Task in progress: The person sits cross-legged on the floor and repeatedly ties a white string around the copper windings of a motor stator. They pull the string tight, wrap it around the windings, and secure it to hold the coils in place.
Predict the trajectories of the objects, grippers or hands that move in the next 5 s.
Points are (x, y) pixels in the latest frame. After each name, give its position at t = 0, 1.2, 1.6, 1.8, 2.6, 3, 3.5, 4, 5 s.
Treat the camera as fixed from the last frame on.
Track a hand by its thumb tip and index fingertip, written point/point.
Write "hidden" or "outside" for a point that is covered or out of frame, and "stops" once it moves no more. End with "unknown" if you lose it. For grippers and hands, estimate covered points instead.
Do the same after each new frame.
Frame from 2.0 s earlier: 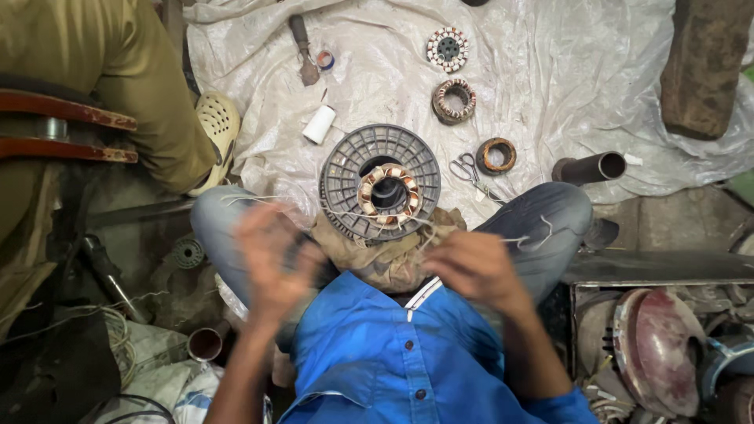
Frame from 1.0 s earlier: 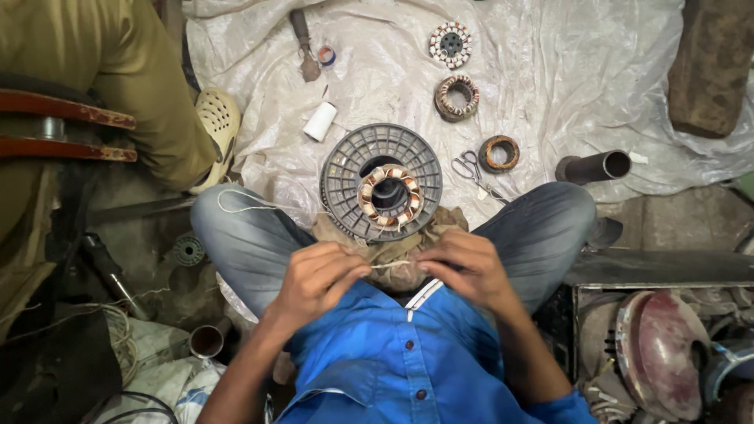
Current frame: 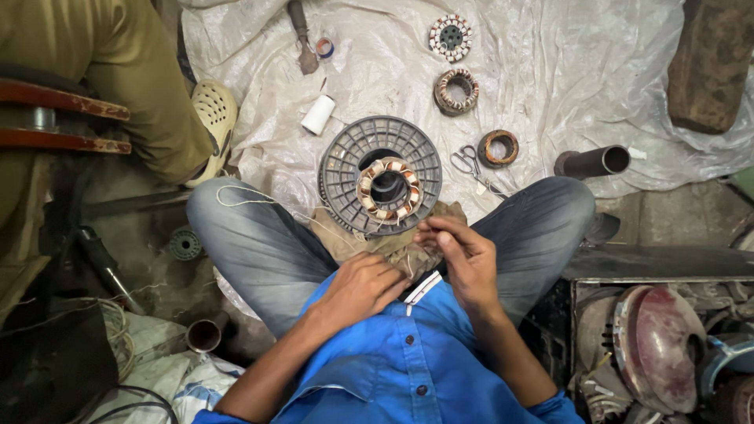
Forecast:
white string: (395, 253) (382, 235) (309, 211) (309, 210) (303, 209) (307, 207) (384, 241) (393, 249) (413, 230)
left hand: (408, 288)/(401, 279) (381, 234)/(377, 231) (386, 234)/(377, 203) (383, 235)/(377, 210) (384, 233)/(377, 205) (383, 245)/(387, 235) (384, 262)/(382, 255) (389, 281)/(396, 277) (395, 277)/(404, 262)
right hand: (441, 238)/(432, 223) (414, 242)/(417, 234) (425, 215)/(427, 210) (418, 215)/(421, 212) (406, 213)/(405, 204) (407, 215)/(406, 196) (399, 313)/(385, 296) (408, 261)/(404, 253) (441, 242)/(450, 237)

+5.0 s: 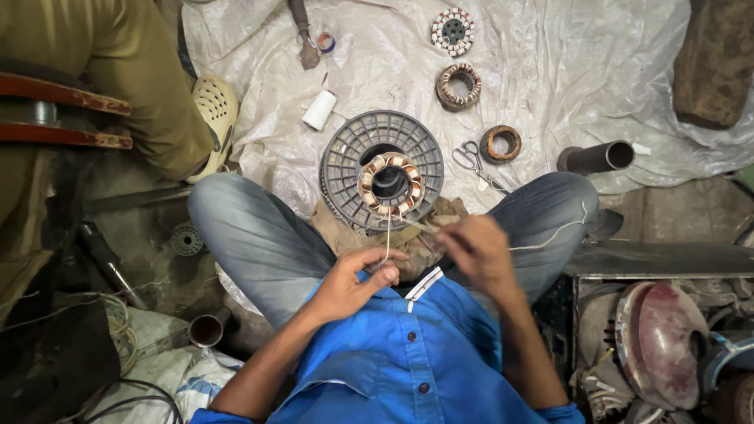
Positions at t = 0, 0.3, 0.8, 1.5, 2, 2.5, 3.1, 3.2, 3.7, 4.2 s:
white string: (412, 225) (482, 213) (412, 236) (495, 210) (458, 215) (482, 218) (459, 211) (457, 209) (489, 209) (489, 209)
left hand: (394, 272)/(403, 257) (389, 268)/(396, 253) (389, 269)/(397, 259) (388, 267)/(397, 259) (387, 268)/(396, 257) (380, 252)/(400, 250) (386, 203)/(386, 188) (386, 222)/(387, 204) (387, 220)/(383, 204) (388, 220)/(389, 204)
right hand: (441, 237)/(450, 231) (621, 202)/(631, 207) (518, 211)/(513, 206) (642, 197)/(638, 199) (496, 214)/(490, 217) (400, 251)/(392, 235) (406, 238)/(413, 233) (407, 236)/(413, 230) (395, 199)/(401, 195) (394, 193)/(399, 183)

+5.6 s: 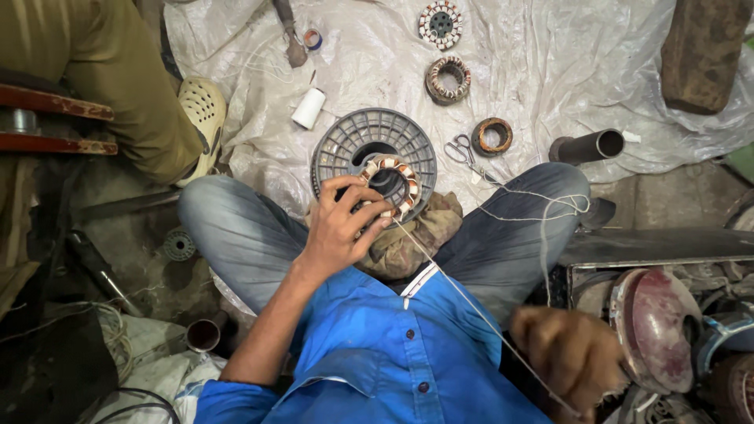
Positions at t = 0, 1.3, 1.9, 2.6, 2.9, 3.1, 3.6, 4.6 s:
white string: (454, 283) (472, 277) (506, 213) (505, 215) (462, 279) (479, 279) (440, 241) (480, 218)
left hand: (384, 217)/(385, 206) (369, 217)/(376, 198) (380, 217)/(378, 200) (379, 214)/(375, 202) (380, 220)/(380, 208) (385, 262)/(388, 251) (384, 271)/(380, 248) (385, 290)/(383, 268)
right hand: (554, 377)/(537, 367) (371, 262)/(371, 258) (401, 169)/(390, 179) (401, 218)/(398, 218) (375, 289)/(373, 283) (399, 291)/(397, 283) (489, 229)/(493, 223) (402, 278)/(406, 268)

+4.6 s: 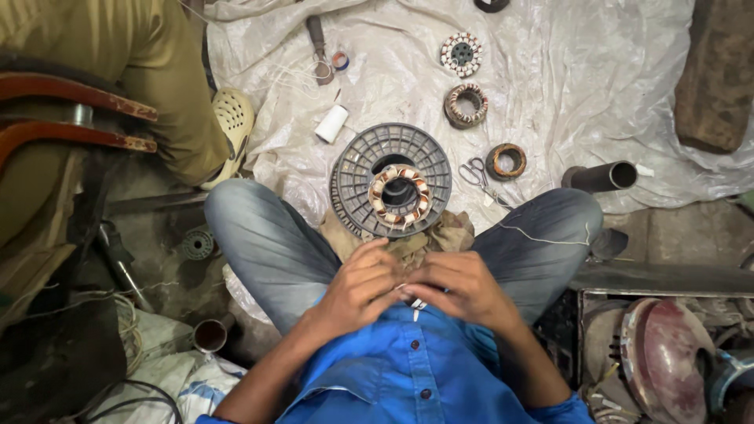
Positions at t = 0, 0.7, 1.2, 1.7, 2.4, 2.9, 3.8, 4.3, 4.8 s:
white string: (495, 233) (344, 223) (346, 232) (345, 231) (330, 226) (320, 224) (320, 222) (334, 225) (395, 266)
left hand: (398, 299)/(397, 276) (393, 287)/(393, 267) (248, 228)/(259, 240) (373, 265)/(370, 249) (392, 243)/(384, 242) (394, 239)/(382, 229) (381, 236)/(382, 226) (396, 259)/(394, 251) (415, 325)/(417, 324)
right hand: (415, 288)/(420, 278) (411, 279)/(416, 268) (501, 238)/(505, 232) (445, 257)/(456, 249) (422, 250)/(428, 240) (436, 212)/(438, 210) (414, 206)/(415, 201) (415, 252)/(419, 237) (431, 277)/(419, 261)

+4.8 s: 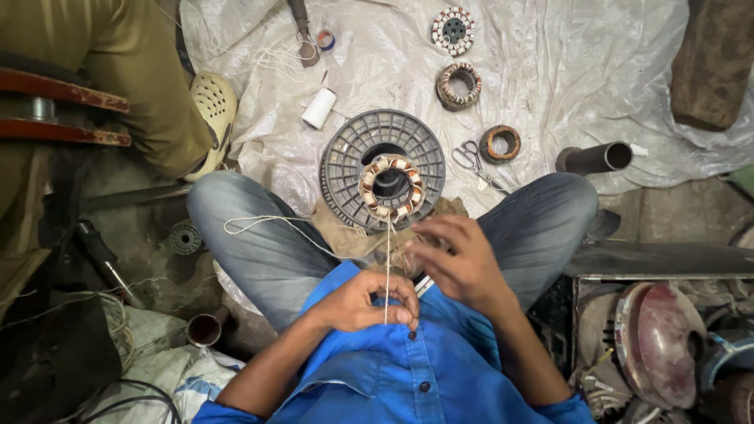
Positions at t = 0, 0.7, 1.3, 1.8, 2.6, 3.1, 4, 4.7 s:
white string: (386, 259) (400, 235) (413, 225) (461, 215) (466, 211) (467, 210) (494, 200) (496, 201)
left hand: (408, 318)/(410, 317) (397, 262)/(408, 255) (392, 257)/(404, 262) (398, 260)/(406, 256) (397, 258)/(404, 251) (388, 220)/(390, 206) (382, 221)/(381, 204) (386, 226)/(390, 208)
right hand: (424, 269)/(411, 254) (501, 212)/(521, 194) (419, 234)/(427, 223) (496, 215)/(517, 190) (503, 215)/(519, 198) (390, 241)/(395, 234) (392, 206)/(399, 202) (393, 193)/(398, 185)

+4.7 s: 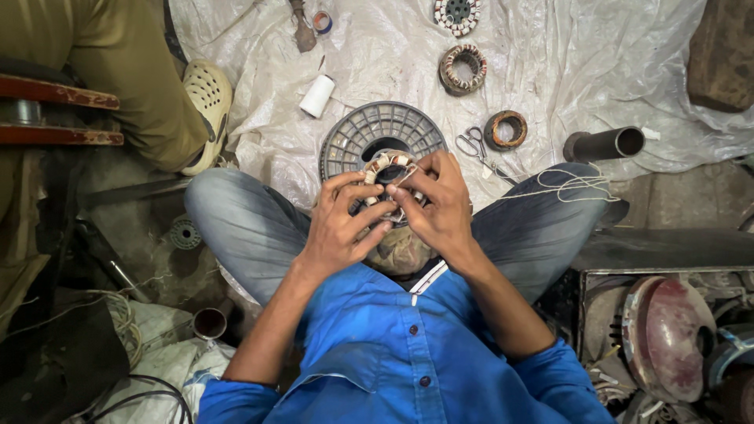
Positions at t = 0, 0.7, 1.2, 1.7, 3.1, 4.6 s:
white string: (501, 199) (454, 234) (542, 202) (497, 207) stops
left hand: (387, 226)/(390, 207) (388, 222)/(388, 205) (389, 223)/(389, 206) (388, 226)/(388, 206) (397, 225)/(389, 209) (392, 208)/(385, 204)
right hand: (394, 192)/(399, 183) (480, 237)/(481, 234) (456, 224)/(479, 194) (402, 253)/(402, 246) (417, 160)/(410, 178) (430, 207)/(423, 208)

